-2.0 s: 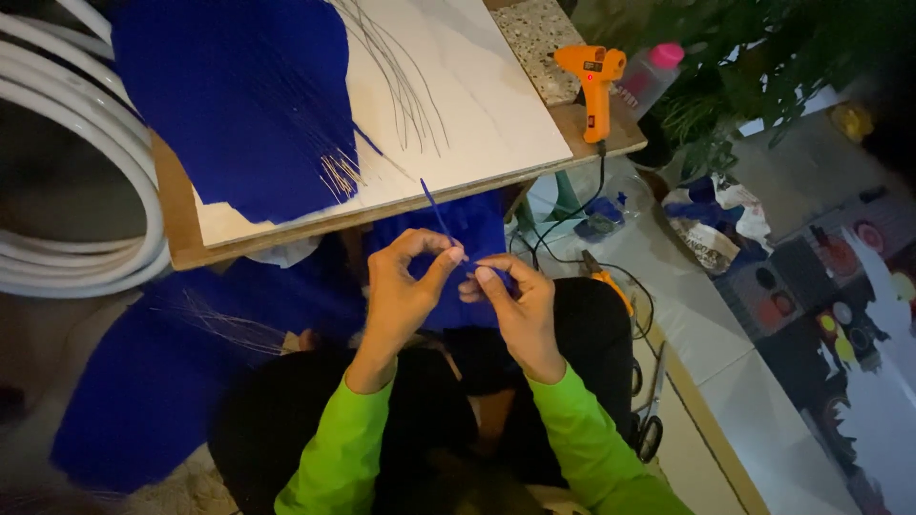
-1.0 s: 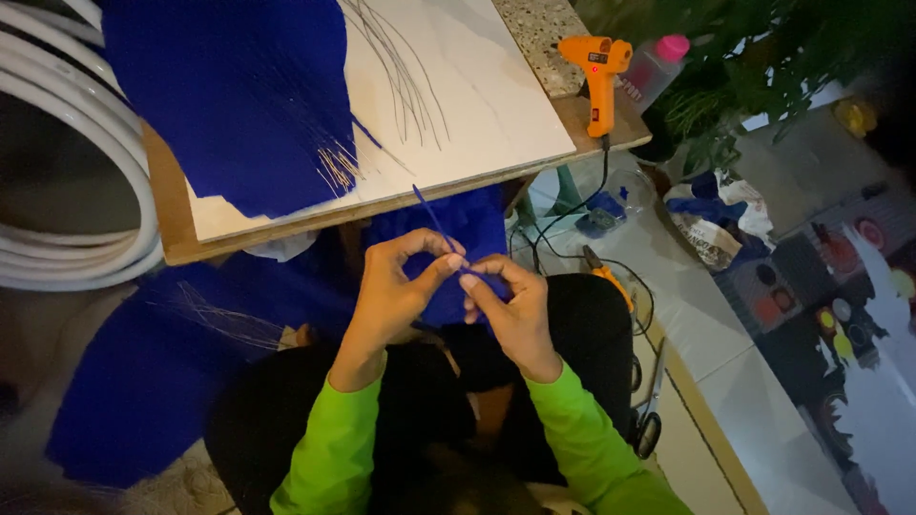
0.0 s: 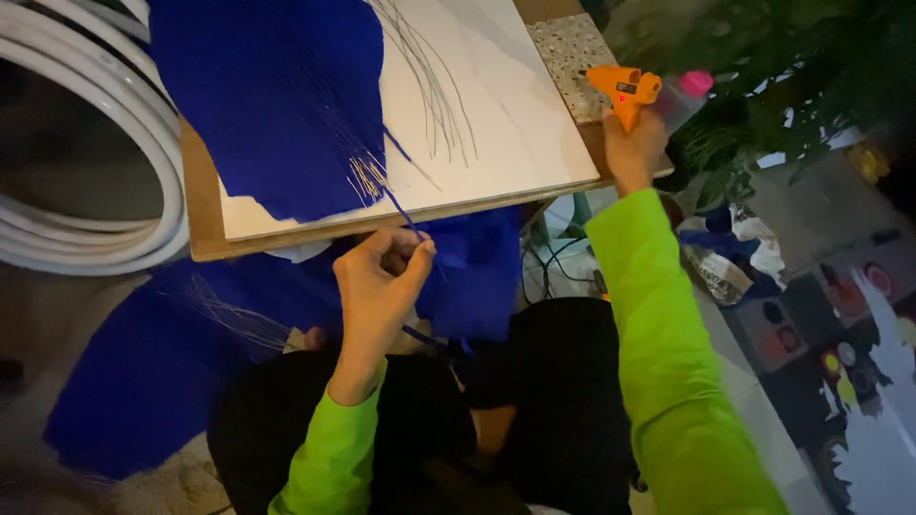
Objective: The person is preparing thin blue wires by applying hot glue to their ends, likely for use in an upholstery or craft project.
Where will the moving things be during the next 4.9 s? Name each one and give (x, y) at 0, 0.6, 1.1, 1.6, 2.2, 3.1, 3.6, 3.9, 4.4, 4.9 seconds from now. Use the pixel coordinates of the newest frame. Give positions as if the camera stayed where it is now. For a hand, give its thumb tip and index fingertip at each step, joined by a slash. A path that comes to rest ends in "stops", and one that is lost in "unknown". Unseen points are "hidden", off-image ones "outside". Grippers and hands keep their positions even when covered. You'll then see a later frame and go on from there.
orange hot glue gun: (625, 92) (587, 278) (553, 324) (536, 326) (542, 329) (546, 330) (550, 330) stops
thin wire wrapped with blue strip: (411, 223) (414, 228) (430, 238) (438, 241) stops
left hand: (430, 246)/(424, 250) (432, 240)/(428, 244) (446, 250)/(441, 255) (453, 253)/(452, 254) stops
right hand: (611, 115)/(623, 114) (591, 295)/(605, 329) (550, 346)/(550, 326) (528, 330)/(542, 368) (538, 337)/(539, 348) (542, 338)/(550, 342) (542, 341)/(558, 351) (548, 342)/(566, 354) stops

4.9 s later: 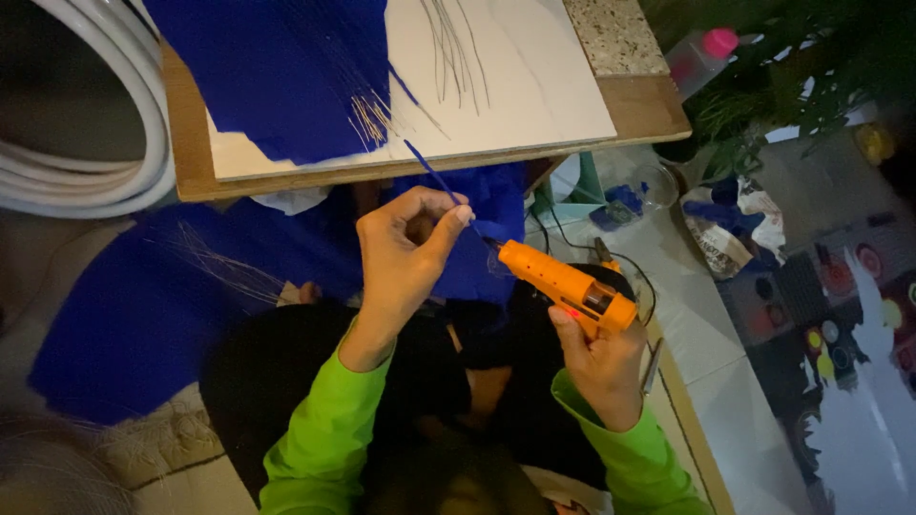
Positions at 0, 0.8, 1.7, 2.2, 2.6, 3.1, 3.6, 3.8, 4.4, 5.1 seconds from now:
orange hot glue gun: (572, 290) (570, 291) (739, 58) (658, 42) (669, 49) stops
thin wire wrapped with blue strip: (449, 193) (445, 188) (450, 190) (452, 185) (463, 192) (469, 194) (469, 196) (466, 195) (464, 196) (474, 201)
left hand: (466, 206)/(463, 212) (464, 210)/(460, 211) (461, 203)/(454, 212) (469, 203)/(462, 211) (480, 210)/(473, 215) (483, 213)/(475, 219) (487, 211)/(474, 218) (492, 219)/(484, 205) (487, 213)/(478, 214) (491, 225)/(479, 222)
right hand: (557, 307)/(578, 317) (554, 310)/(567, 290) (720, 69)/(715, 95) (639, 63)/(649, 67) (567, 236)/(528, 188) (513, 235)/(510, 243) (513, 238)/(506, 240) (502, 244)/(497, 242) (506, 241)/(502, 242) (510, 243)/(501, 253)

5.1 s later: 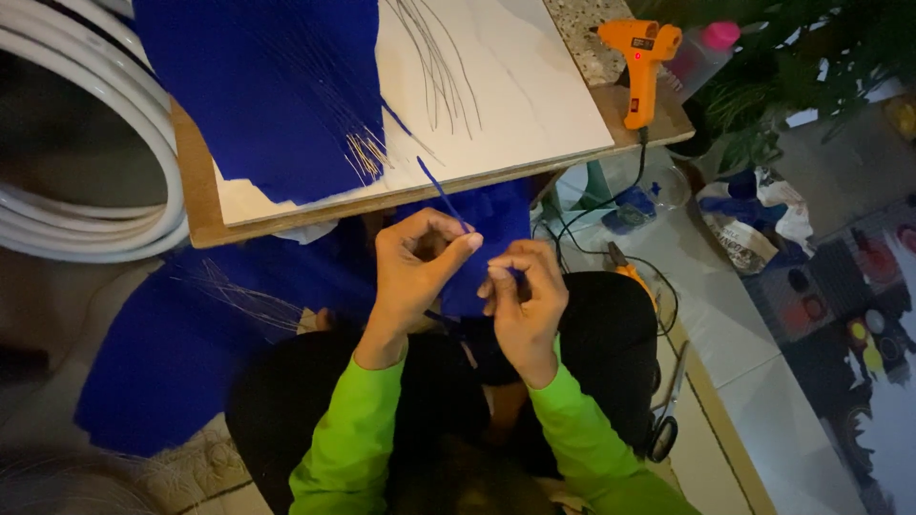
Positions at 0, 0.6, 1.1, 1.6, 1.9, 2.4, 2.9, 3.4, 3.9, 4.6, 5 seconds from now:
left hand: (479, 239)/(467, 237) (476, 249)/(471, 237) (484, 248)/(470, 244) (480, 238)/(471, 239) (484, 241)/(478, 249) (481, 232)/(480, 250) (484, 236)/(480, 250) (461, 217)/(472, 209) (476, 230)/(475, 222) (488, 251)/(486, 256) (484, 236)/(474, 242)
right hand: (497, 256)/(490, 266) (503, 266)/(497, 273) (499, 259)/(493, 264) (492, 259)/(494, 260) (498, 262)/(496, 265) (507, 253)/(497, 260) (498, 255)/(499, 251) (503, 251)/(507, 255) (491, 265)/(491, 265) (501, 260)/(496, 269) (498, 252)/(493, 254)

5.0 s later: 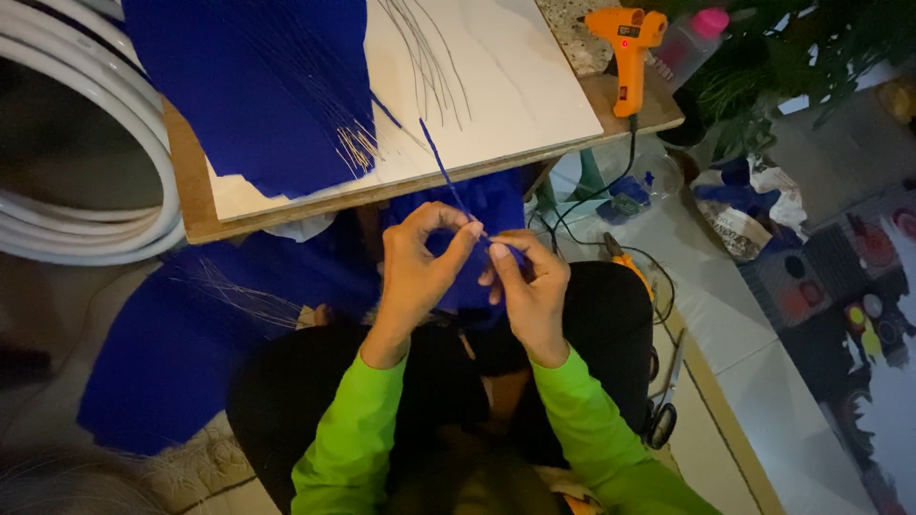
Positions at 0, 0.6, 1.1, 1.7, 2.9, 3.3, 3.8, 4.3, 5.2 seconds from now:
thin wire wrapped with blue strip: (458, 199) (455, 202) (454, 202) (418, 192) (463, 205) (461, 203) (453, 204) (465, 201) (442, 202)
left hand: (479, 228)/(469, 233) (470, 228)/(478, 220) (474, 235)/(466, 239) (435, 214)/(427, 218) (477, 227)/(471, 235) (485, 229)/(483, 230) (476, 229)/(472, 239) (481, 230)/(474, 236) (466, 224)/(459, 236)
right hand: (493, 244)/(488, 246) (483, 250)/(485, 252) (490, 251)/(484, 249) (538, 286)/(538, 303) (492, 240)/(486, 244) (493, 246)/(486, 248) (495, 242)/(486, 247) (492, 244)/(492, 247) (501, 243)/(504, 243)

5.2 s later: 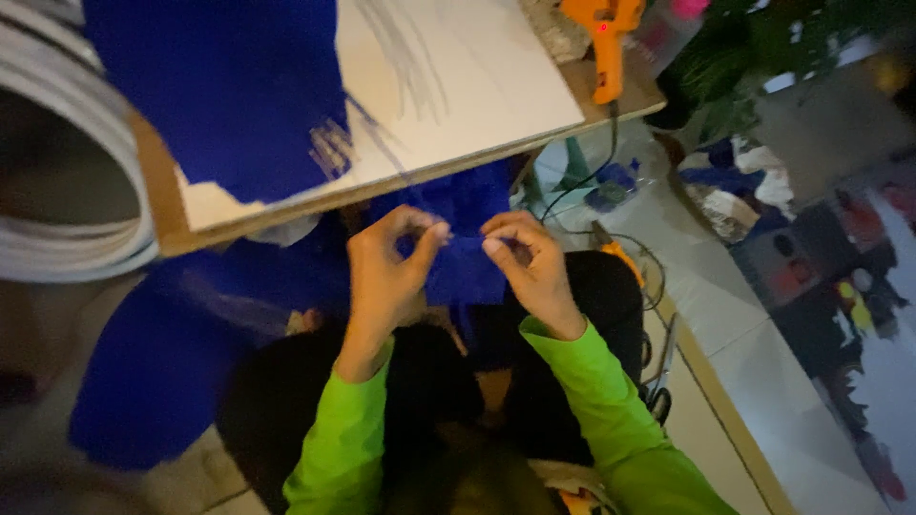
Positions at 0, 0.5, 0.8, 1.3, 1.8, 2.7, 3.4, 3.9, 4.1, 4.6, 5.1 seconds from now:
orange hot glue gun: (604, 26) (613, 26) (607, 105) (551, 269) (507, 281) (514, 279) (516, 282) (521, 284) (522, 285) (519, 288) (540, 282)
thin wire wrapped with blue strip: (421, 205) (410, 197) (400, 195) (390, 197) (399, 194) stops
left hand: (445, 226)/(439, 239) (433, 222)/(428, 225) (414, 213)/(413, 226) (417, 213)/(413, 220) (423, 217)/(421, 222) stops
right hand: (483, 243)/(487, 243) (595, 54)/(606, 52) (611, 119)/(588, 118) (562, 287)/(557, 271) (522, 291)/(519, 305) (525, 294)/(530, 306) (526, 296)/(539, 311) (530, 297)/(544, 308) (532, 297)/(552, 308) (523, 298)/(545, 311) (549, 294)/(544, 313)

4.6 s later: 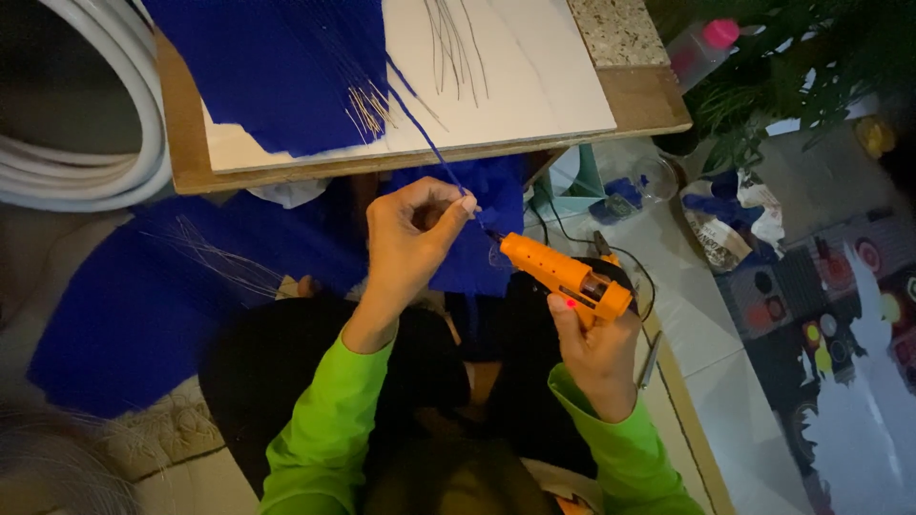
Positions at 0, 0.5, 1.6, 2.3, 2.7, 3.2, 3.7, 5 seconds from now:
orange hot glue gun: (570, 280) (592, 277) (660, 28) (681, 37) stops
left hand: (470, 198)/(470, 204) (466, 194)/(466, 202) (470, 202)/(466, 203) (483, 208)/(474, 212) (490, 204)/(480, 215) (496, 209)/(486, 210) (495, 198)/(484, 203) (495, 195)/(483, 204)
right hand: (552, 291)/(571, 307) (579, 291)/(570, 309) (643, 52)/(647, 58) (501, 233)/(494, 226) (517, 230)/(505, 229) stops

